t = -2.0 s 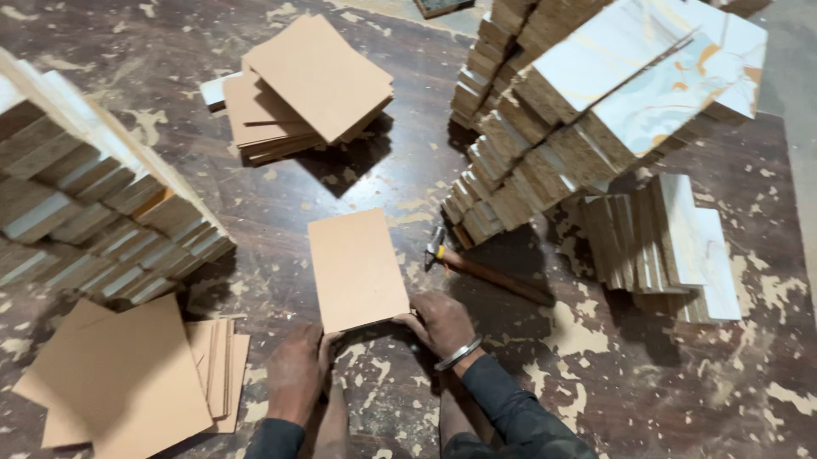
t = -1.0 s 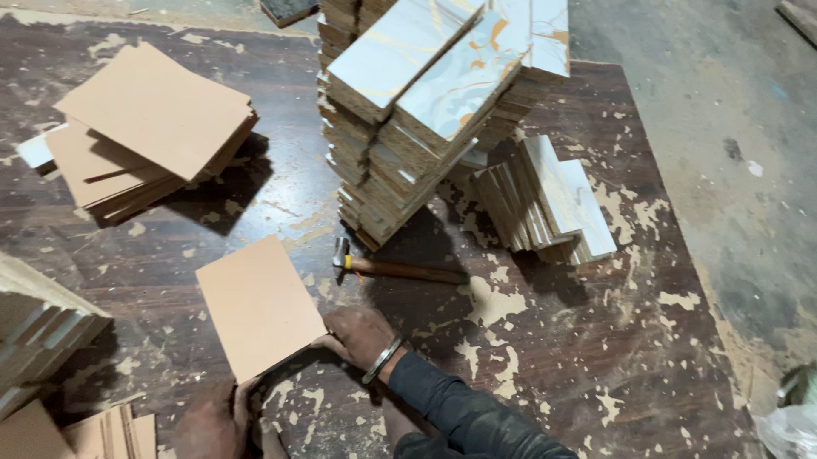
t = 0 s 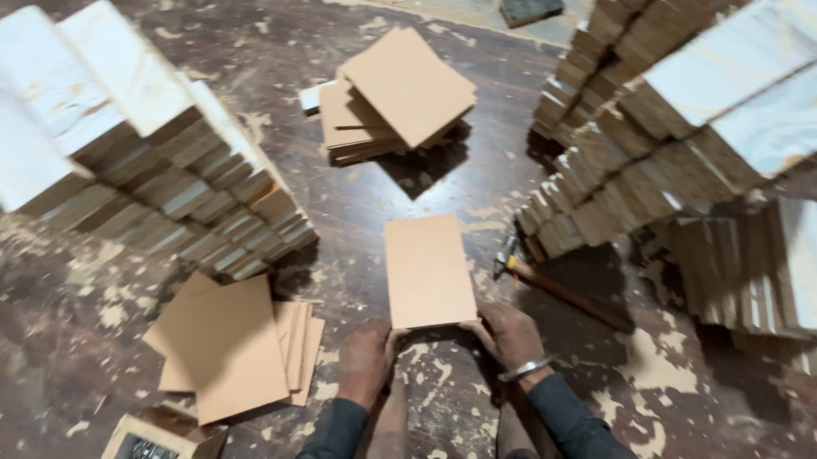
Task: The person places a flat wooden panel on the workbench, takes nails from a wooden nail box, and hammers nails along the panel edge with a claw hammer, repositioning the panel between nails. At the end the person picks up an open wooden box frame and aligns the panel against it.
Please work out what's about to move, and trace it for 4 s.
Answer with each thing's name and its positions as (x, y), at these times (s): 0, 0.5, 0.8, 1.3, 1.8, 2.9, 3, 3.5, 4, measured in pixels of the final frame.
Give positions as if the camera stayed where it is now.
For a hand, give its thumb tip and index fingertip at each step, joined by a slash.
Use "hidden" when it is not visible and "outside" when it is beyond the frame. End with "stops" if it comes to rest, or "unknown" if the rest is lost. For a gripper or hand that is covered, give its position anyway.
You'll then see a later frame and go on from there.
left hand: (403, 330)/(389, 338) (401, 326)/(389, 324) (401, 327)/(389, 328) (401, 328)/(393, 324) (398, 327)/(393, 318) (396, 325)/(392, 313) (395, 330)/(388, 324) (317, 340)/(309, 329) outside
right hand: (465, 322)/(476, 309) (465, 321)/(476, 308) (465, 320)/(478, 308) (466, 319)/(478, 309) (466, 321)/(479, 316) (460, 320)/(479, 314) (458, 321)/(477, 307) (540, 297)/(565, 276) (545, 322)/(564, 312)

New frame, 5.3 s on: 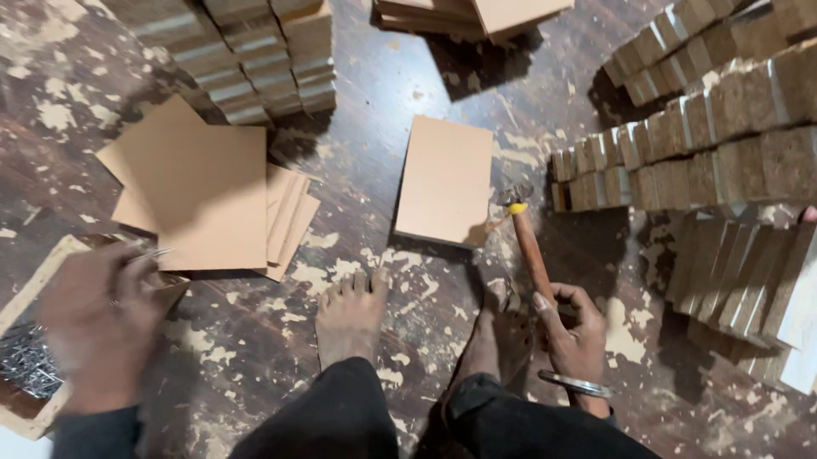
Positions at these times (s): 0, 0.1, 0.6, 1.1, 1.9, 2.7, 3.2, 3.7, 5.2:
wooden-handled hammer with yellow band: (530, 252) (529, 255) (527, 265) (437, 275) (399, 279) (394, 282) (394, 282) (399, 282) (504, 286)
handful of steel nails: (153, 256) (271, 250) (431, 281) (438, 287) (448, 295) stops
left hand: (141, 262)/(135, 260) (258, 257)/(267, 242) (426, 277)/(428, 265) (110, 326)/(45, 309) (115, 307)/(84, 305) (130, 303)/(109, 309) (130, 303)/(118, 317) (108, 294)/(117, 315) (437, 283)/(430, 283)
right hand: (539, 299)/(543, 293) (538, 300)/(543, 295) (535, 308)/(542, 302) (466, 313)/(473, 292) (435, 315)/(441, 292) (435, 311)/(435, 286) (434, 314)/(434, 288) (436, 315)/(439, 290) (525, 327)/(537, 310)

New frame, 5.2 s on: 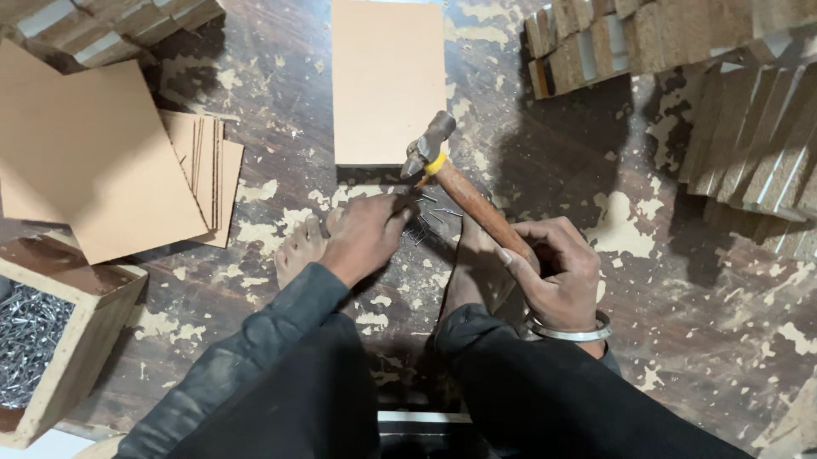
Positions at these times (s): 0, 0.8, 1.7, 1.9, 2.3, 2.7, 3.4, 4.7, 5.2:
wooden-handled hammer with yellow band: (475, 207) (473, 201) (483, 200) (485, 198) (501, 202) (494, 205) (502, 204) (506, 201) (501, 208)
single steel nail: hidden hidden hidden hidden hidden hidden hidden (432, 204) (440, 167)
left hand: (402, 215)/(396, 215) (421, 221)/(422, 218) (414, 204)/(423, 189) (419, 213)/(421, 193) (409, 215)/(419, 204) (401, 213)/(410, 198) (403, 213)/(403, 199) (421, 215)/(430, 200) (427, 177)/(435, 160)
right hand: (503, 251)/(515, 230) (499, 254)/(507, 234) (504, 257)/(512, 237) (503, 255)/(511, 235) (513, 258)/(521, 242) (510, 258)/(518, 242) (515, 259)/(522, 244) (518, 258)/(522, 245) (513, 264)/(516, 251)

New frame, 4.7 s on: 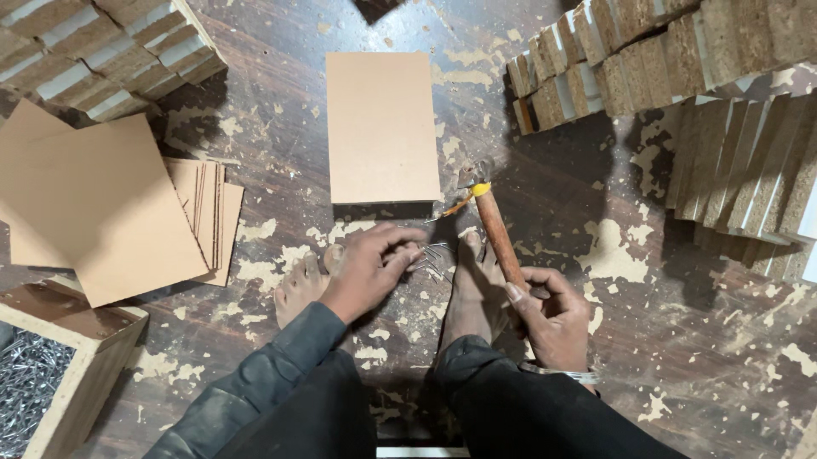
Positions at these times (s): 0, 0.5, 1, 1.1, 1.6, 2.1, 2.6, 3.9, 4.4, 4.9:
wooden-handled hammer with yellow band: (497, 235) (492, 241) (489, 247) (491, 243) (487, 239) (513, 252) (506, 250) (515, 240) (553, 229) (553, 229)
single steel nail: (425, 238) (431, 204) (432, 193) (431, 195) (430, 195) (431, 193) (434, 195) (432, 196) (436, 210) (436, 210)
left hand: (415, 249)/(424, 234) (420, 214)/(426, 197) (427, 201)/(425, 191) (427, 202)/(425, 191) (422, 203)/(423, 193) (421, 204)/(428, 194) (420, 206)/(427, 193) (423, 207)/(426, 194) (424, 215)/(419, 168) (373, 207)/(361, 176)
right hand: (511, 288)/(515, 275) (507, 294)/(510, 281) (516, 287)/(508, 290) (515, 285)/(508, 285) (516, 280)/(512, 278) (533, 285)/(520, 284) (522, 287)/(514, 285) (532, 283)/(520, 292) (457, 233)/(473, 196) (429, 206)/(432, 186)

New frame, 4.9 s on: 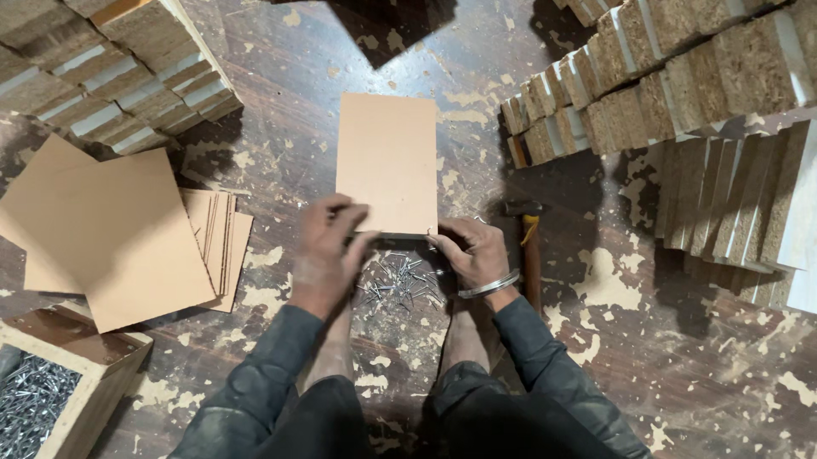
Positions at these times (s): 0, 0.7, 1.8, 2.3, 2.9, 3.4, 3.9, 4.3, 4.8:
tan rectangular wooden panel: (387, 163) (388, 172) (400, 177) (404, 182) (409, 169) (400, 185) (400, 181) stops
left hand: (377, 236)/(366, 206) (354, 243)/(354, 214) (351, 245)/(359, 218) (388, 244)/(394, 201) (385, 206)/(397, 176) (350, 253)/(361, 226) (360, 254)/(360, 230) (361, 252)/(365, 227) (353, 251)/(368, 224)
right hand: (430, 234)/(432, 216) (437, 239)/(439, 228) (441, 248)/(447, 235) (430, 244)/(444, 239) (431, 215)/(451, 200) (425, 255)/(445, 228) (435, 252)/(445, 222) (441, 249)/(451, 237) (442, 247)/(452, 240)

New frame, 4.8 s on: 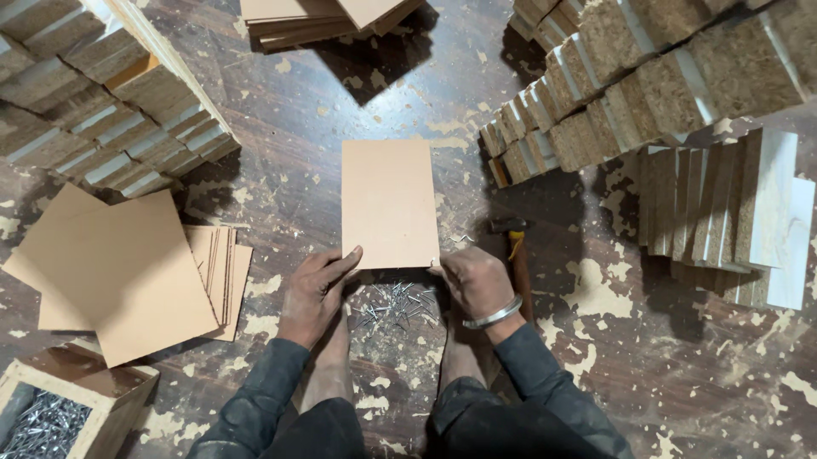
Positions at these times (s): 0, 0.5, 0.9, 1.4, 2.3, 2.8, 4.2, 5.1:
wooden-handled hammer with yellow band: (521, 273) (521, 273) (521, 273) (521, 273) (517, 275) (519, 284) (517, 322) (542, 293)
left hand: (348, 275)/(360, 248) (348, 278)/(349, 256) (341, 284)/(349, 261) (335, 282)/(349, 256) (345, 277)/(362, 252) stops
right hand: (433, 267)/(442, 260) (440, 265)/(443, 259) (446, 267)/(447, 265) (442, 267)/(445, 262) (508, 296)/(530, 278) (521, 343)/(522, 327) (524, 370)/(532, 364) (545, 325)/(561, 325)

